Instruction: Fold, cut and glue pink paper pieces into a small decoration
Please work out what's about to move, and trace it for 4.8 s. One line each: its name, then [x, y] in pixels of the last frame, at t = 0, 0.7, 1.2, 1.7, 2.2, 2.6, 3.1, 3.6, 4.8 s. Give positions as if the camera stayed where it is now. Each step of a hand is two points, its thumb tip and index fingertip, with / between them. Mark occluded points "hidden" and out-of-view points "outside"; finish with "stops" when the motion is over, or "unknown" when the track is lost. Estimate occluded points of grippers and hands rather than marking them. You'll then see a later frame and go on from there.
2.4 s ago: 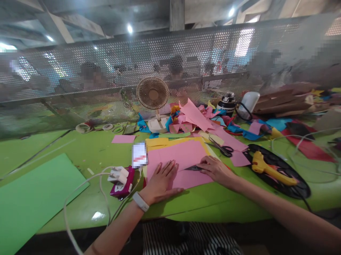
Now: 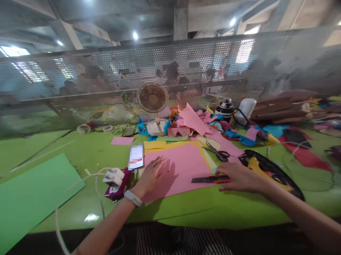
orange and black utility knife: [213, 179] [217, 166] [217, 163] [216, 166] [215, 163] [215, 163] [215, 160] [211, 160] [210, 162]
pointed pink paper piece: [173, 161] [173, 161] [173, 161] [178, 158] [180, 158] [183, 155] [182, 154] [182, 153] [185, 151]
right hand: [218, 186]/[215, 176] [228, 171]/[223, 167] [227, 169]/[223, 166] [221, 170]/[218, 167] [217, 166]/[214, 163] [219, 167]/[217, 163] [222, 166]/[220, 164] [218, 166]/[215, 163] [217, 167]/[214, 164]

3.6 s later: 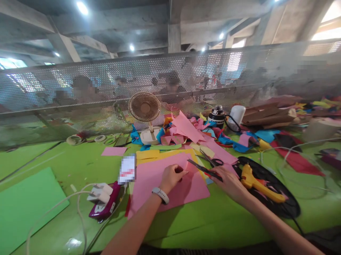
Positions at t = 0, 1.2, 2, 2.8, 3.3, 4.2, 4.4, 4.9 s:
orange and black utility knife: [206, 171] [205, 172] [205, 173] [205, 173] [205, 173] [205, 173] [205, 173] [212, 175]
left hand: [188, 171]/[184, 176] [192, 167]/[190, 174] [192, 169]/[192, 175] [193, 170]/[193, 175] [194, 170]/[194, 175] [194, 171]/[194, 176] [194, 171]/[193, 177] [190, 169]/[191, 175]
right hand: [213, 177]/[210, 174] [212, 178]/[209, 175] [211, 178]/[209, 175] [212, 178]/[209, 175] [212, 178]/[209, 175] [212, 178]/[210, 175] [212, 178]/[209, 175] [219, 180]/[215, 176]

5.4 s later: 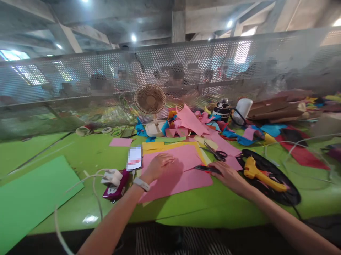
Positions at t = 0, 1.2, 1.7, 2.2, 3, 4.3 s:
orange and black utility knife: [208, 169] [192, 174] [188, 175] [187, 176] [183, 178] [217, 156]
pointed pink paper piece: [180, 159] [175, 164] [175, 164] [175, 164] [175, 164] [179, 167]
right hand: [212, 172]/[208, 167] [195, 176]/[192, 173] [194, 177]/[191, 174] [192, 178]/[190, 177] [189, 180]/[188, 180] [219, 162]/[217, 156]

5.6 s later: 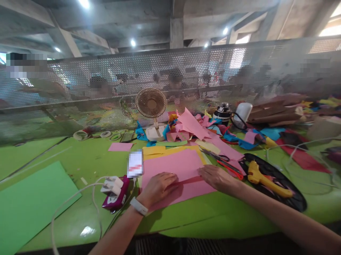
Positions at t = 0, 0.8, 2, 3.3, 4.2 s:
left hand: [177, 187]/[180, 179] [175, 178]/[173, 183] [185, 187]/[188, 171] [174, 181]/[183, 170] [183, 186]/[184, 168]
right hand: [205, 176]/[197, 175] [195, 185]/[188, 171] [192, 194]/[186, 172] [193, 193]/[187, 171] [192, 193]/[187, 169]

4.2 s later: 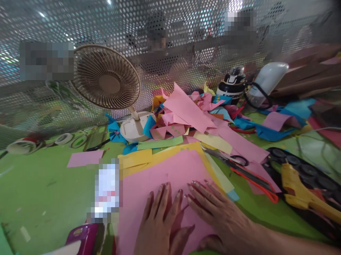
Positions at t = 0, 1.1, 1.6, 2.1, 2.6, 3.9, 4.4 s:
pointed pink paper piece: [180, 196] [182, 192] [180, 196] [180, 195] [179, 196] [173, 204] [174, 201]
left hand: [184, 225]/[182, 195] [185, 224]/[182, 194] [183, 225]/[181, 195] [185, 227]/[181, 195] [191, 246]/[186, 203] outside/[160, 247] outside/[160, 248]
right hand: [203, 250]/[189, 201] [203, 247]/[188, 198] [203, 246]/[188, 202] [202, 246]/[187, 203] [202, 245]/[188, 204] [206, 215]/[205, 184] [194, 216]/[205, 202]

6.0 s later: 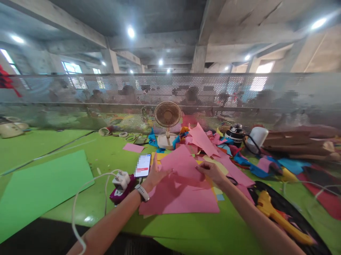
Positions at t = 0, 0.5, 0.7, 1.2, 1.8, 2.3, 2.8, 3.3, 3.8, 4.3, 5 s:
pointed pink paper piece: [183, 166] [180, 164] [181, 173] [184, 184] [189, 180] [187, 177] [187, 175] [187, 175] [185, 178] [186, 176] [188, 174]
left hand: [171, 169]/[160, 153] [169, 170]/[169, 167] [170, 176]/[171, 173] [170, 185]/[178, 186] [178, 199]/[179, 191] [179, 178]/[179, 173] [190, 219]/[194, 189] [190, 218]/[193, 190] [175, 208]/[179, 180] [183, 211]/[188, 182] [186, 215]/[191, 188]
right hand: [197, 166]/[199, 171] [195, 171]/[196, 172] [196, 172]/[193, 173] [198, 176]/[194, 176] [209, 208]/[197, 188] [197, 182]/[204, 187] [197, 184]/[202, 188] [194, 212]/[191, 188] stops

